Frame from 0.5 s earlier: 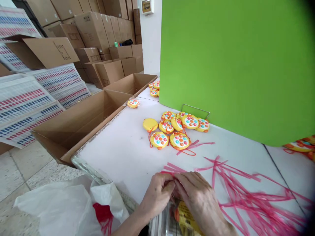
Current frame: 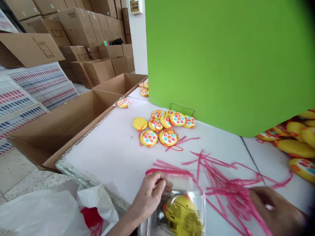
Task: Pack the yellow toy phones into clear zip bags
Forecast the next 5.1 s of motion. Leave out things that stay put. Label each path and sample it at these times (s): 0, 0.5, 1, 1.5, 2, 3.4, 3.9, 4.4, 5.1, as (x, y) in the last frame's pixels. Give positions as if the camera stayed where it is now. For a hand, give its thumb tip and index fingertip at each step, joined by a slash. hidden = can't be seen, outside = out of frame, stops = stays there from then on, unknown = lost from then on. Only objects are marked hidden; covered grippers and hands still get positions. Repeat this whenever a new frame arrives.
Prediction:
yellow toy phone: (183, 215) (193, 223) (187, 215) (185, 217) (100, 121) hidden hidden hidden hidden
clear plastic bag: (180, 211) (193, 218) (183, 211) (182, 215) (89, 122) hidden hidden hidden hidden
yellow toy phone: (168, 138) (168, 138) (168, 138) (168, 138) (168, 138) (197, 191) (198, 189) (198, 185) (189, 186)
clear plastic bag: hidden hidden hidden hidden (168, 207) (168, 207) (168, 207) (172, 213) (162, 208)
left hand: (168, 180)/(171, 187) (177, 184)/(174, 189) (167, 180)/(168, 183) (160, 184)/(157, 188) (81, 134)/(72, 131) (175, 193)/(177, 196) (176, 195)/(178, 195) (180, 195)/(180, 199) (158, 181)/(163, 185)

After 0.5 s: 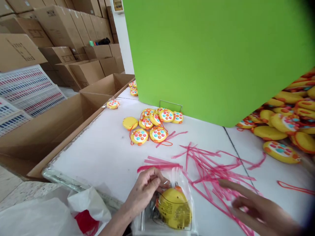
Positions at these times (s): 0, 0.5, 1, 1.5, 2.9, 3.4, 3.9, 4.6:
yellow toy phone: (174, 208) (172, 204) (169, 205) (79, 123) hidden hidden hidden hidden
clear plastic bag: (171, 203) (167, 200) (165, 204) (64, 124) hidden hidden hidden hidden
yellow toy phone: (158, 134) (158, 134) (158, 134) (158, 134) (185, 182) (185, 179) (185, 176) (177, 178)
clear plastic bag: hidden hidden hidden (150, 197) (150, 197) (150, 197) (154, 203) (137, 197)
left hand: (164, 177)/(162, 182) (155, 175)/(157, 177) (149, 179)/(147, 184) (62, 138)/(51, 136) (166, 187)/(167, 189) (166, 188)/(168, 188) (169, 188)/(170, 191) (147, 176)/(152, 179)
right hand: (232, 198)/(222, 181) (184, 178)/(187, 182) (188, 183)/(192, 194) (167, 144)/(165, 140) (189, 188)/(188, 184) unknown

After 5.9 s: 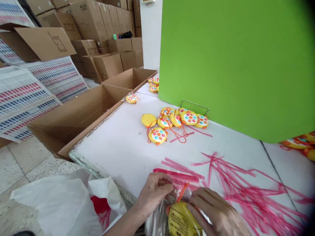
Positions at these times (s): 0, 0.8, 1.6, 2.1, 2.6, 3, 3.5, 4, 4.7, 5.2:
yellow toy phone: (185, 221) (184, 223) (189, 223) (191, 228) (191, 230) (140, 154) hidden hidden hidden hidden
clear plastic bag: (182, 215) (179, 219) (188, 218) (188, 223) (189, 227) (135, 153) hidden hidden hidden hidden
yellow toy phone: (157, 136) (157, 136) (157, 136) (157, 136) (157, 136) (157, 136) (157, 136) (198, 176) (197, 201) (195, 195)
left hand: (177, 184)/(173, 181) (177, 190)/(173, 198) (175, 185)/(174, 188) (174, 188)/(173, 189) (168, 189)/(168, 196) (117, 151)/(116, 152) (196, 210)/(189, 189) (185, 195)/(189, 195) (203, 195)/(197, 179) (171, 190)/(176, 184)
right hand: (190, 205)/(187, 209) (180, 188)/(178, 197) unknown

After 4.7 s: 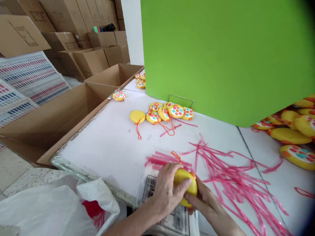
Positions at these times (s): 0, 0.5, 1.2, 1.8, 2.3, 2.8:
yellow toy phone: (185, 187) (183, 182) (186, 180) (184, 176) (183, 173) (188, 179)
clear plastic bag: (166, 200) (166, 200) (166, 200) (166, 200) (173, 199) (171, 199)
left hand: (190, 180)/(185, 167) (162, 180)/(167, 174) (166, 186)/(171, 177) (166, 181)/(173, 172) (178, 184)/(173, 191) (157, 173)/(160, 177)
right hand: (185, 190)/(180, 177) (189, 196)/(181, 172) (191, 186)/(186, 171) unknown

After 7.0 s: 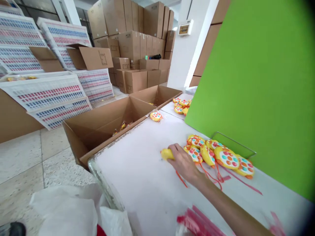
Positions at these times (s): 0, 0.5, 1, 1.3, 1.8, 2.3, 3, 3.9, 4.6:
yellow toy phone: (169, 154) (225, 231) outside outside outside outside outside outside outside
right hand: (171, 158)/(169, 151) outside/(229, 220) outside outside outside outside outside outside outside

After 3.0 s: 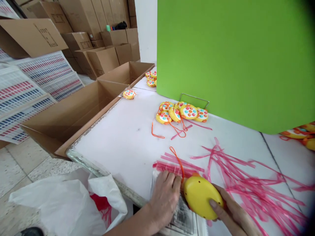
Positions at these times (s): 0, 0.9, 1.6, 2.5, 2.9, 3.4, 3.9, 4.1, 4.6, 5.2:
yellow toy phone: (203, 197) (204, 197) (225, 190) (259, 193) (255, 195) (251, 192) (233, 182) (205, 156) (192, 149) (192, 149)
clear plastic bag: (180, 206) (181, 210) (189, 206) (198, 212) (184, 212) (182, 210) (183, 210) (184, 211) (189, 207) (188, 205)
left hand: (178, 188)/(181, 184) (177, 186)/(179, 189) (176, 191)/(180, 194) (179, 193)/(183, 198) (190, 213)/(191, 218) outside/(187, 224) outside/(189, 228) outside/(192, 232) (185, 221)/(189, 232) (169, 184)/(164, 194)
right hand: (212, 205)/(209, 187) (211, 198)/(208, 188) (236, 193)/(226, 186) (267, 196)/(258, 183) (262, 199)/(256, 185) (262, 195)/(255, 186) (239, 182)/(234, 174) (210, 155)/(209, 148) (206, 158)/(205, 146) outside/(221, 226)

